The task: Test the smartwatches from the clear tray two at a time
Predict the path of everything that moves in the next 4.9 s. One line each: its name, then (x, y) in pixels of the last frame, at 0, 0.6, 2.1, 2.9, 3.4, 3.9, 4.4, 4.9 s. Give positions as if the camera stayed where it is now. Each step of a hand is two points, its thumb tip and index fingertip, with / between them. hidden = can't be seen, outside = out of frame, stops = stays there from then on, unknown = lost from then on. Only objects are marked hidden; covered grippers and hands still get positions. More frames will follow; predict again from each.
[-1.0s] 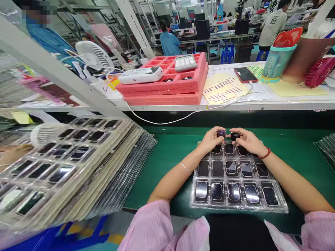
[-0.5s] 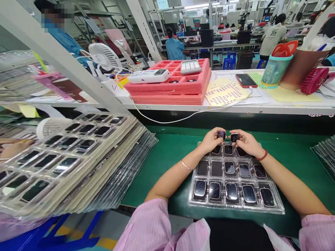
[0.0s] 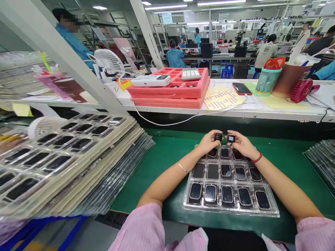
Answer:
square black-screen smartwatch: (218, 137) (220, 135) (223, 138) (219, 138) (202, 167) (200, 172) stops
square black-screen smartwatch: (231, 138) (231, 138) (230, 140) (231, 140) (215, 169) stops
square black-screen smartwatch: (226, 170) (226, 170) (226, 170) (226, 170) (226, 170) (226, 170) (226, 170) (232, 141)
square black-screen smartwatch: (240, 173) (240, 173) (240, 173) (240, 173) (240, 173) (240, 173) (240, 173) (243, 149)
left hand: (220, 144)/(222, 134) (222, 139)/(223, 129) (224, 140)/(224, 133) (222, 142)/(223, 136) (206, 166)/(207, 166) (202, 190)/(204, 172) (221, 171)/(223, 168) (234, 145)/(236, 141)
right hand: (232, 146)/(227, 132) (231, 144)/(227, 131) (231, 144)/(227, 135) (231, 144)/(228, 137) (211, 168)/(212, 168) unknown

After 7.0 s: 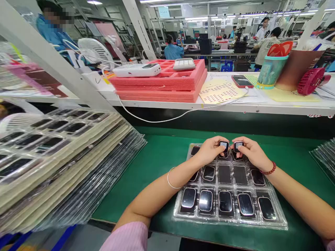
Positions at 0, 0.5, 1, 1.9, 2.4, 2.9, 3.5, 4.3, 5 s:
left hand: (227, 149)/(228, 143) (226, 149)/(229, 144) (225, 147)/(228, 143) (224, 149)/(226, 139) (224, 148)/(226, 140) (226, 152)/(226, 135) (226, 146)/(228, 140) (226, 148)/(229, 145) (226, 148)/(230, 145)

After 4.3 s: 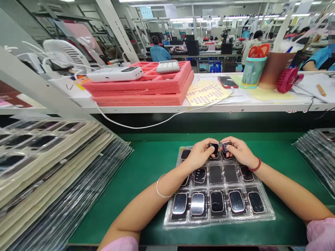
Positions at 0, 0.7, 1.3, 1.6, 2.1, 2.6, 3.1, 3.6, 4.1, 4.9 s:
left hand: (216, 148)/(219, 145) (216, 148)/(220, 145) (215, 150)/(217, 142) (215, 151)/(217, 142) (216, 151)/(217, 141) (215, 150)/(217, 141) (215, 149)/(216, 140) (215, 149)/(217, 142) (211, 153)/(216, 139) (212, 153)/(216, 140)

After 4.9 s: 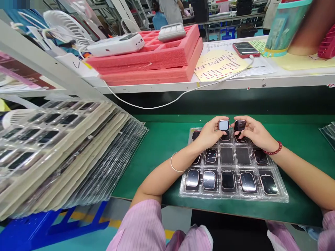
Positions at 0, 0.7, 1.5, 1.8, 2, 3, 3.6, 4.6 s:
square black-screen smartwatch: (240, 125) (239, 126) (240, 128) (241, 129) (242, 132) (246, 132) (238, 129) (243, 128)
left hand: (223, 135)/(229, 121) (225, 134)/(230, 121) (230, 132)/(230, 124) (232, 128)/(230, 128) (229, 122)/(229, 125) (233, 128)/(230, 131) (227, 123)/(229, 121) (230, 129)/(230, 124)
right hand: (239, 132)/(234, 120) (239, 134)/(233, 121) (238, 131)/(234, 124) (237, 129)/(234, 126) (238, 126)/(235, 129) (237, 133)/(236, 132) (237, 126)/(233, 127) (238, 130)/(236, 130)

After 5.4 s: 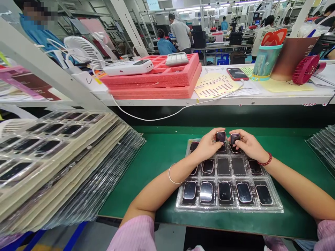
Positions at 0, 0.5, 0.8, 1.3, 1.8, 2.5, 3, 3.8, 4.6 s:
square black-screen smartwatch: (220, 137) (220, 139) (220, 137) (221, 130) (221, 135) (223, 140) stops
square black-screen smartwatch: (235, 139) (234, 140) (234, 138) (239, 129) (235, 136) (236, 140) stops
left hand: (223, 144)/(225, 131) (224, 142)/(226, 135) (224, 145)/(225, 133) (220, 127)/(225, 132) (227, 145)/(223, 131) (225, 143)/(226, 132) (226, 146)/(228, 135) (227, 144)/(227, 137) (222, 147)/(225, 133)
right hand: (234, 143)/(229, 134) (233, 143)/(228, 136) (232, 146)/(228, 131) (243, 125)/(232, 130) (232, 144)/(230, 131) stops

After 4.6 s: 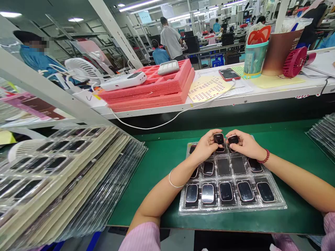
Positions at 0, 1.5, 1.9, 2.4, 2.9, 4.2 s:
square black-screen smartwatch: (218, 139) (223, 145) (220, 142) (180, 172) hidden (218, 139)
square black-screen smartwatch: (233, 139) (265, 179) (237, 136) (302, 161) hidden (230, 139)
left hand: (220, 147)/(221, 133) (228, 148)/(227, 138) (223, 150)/(224, 138) (196, 161)/(202, 135) unknown
right hand: (229, 145)/(226, 139) (273, 175)/(246, 163) (236, 140)/(229, 130) (271, 158)/(247, 132) unknown

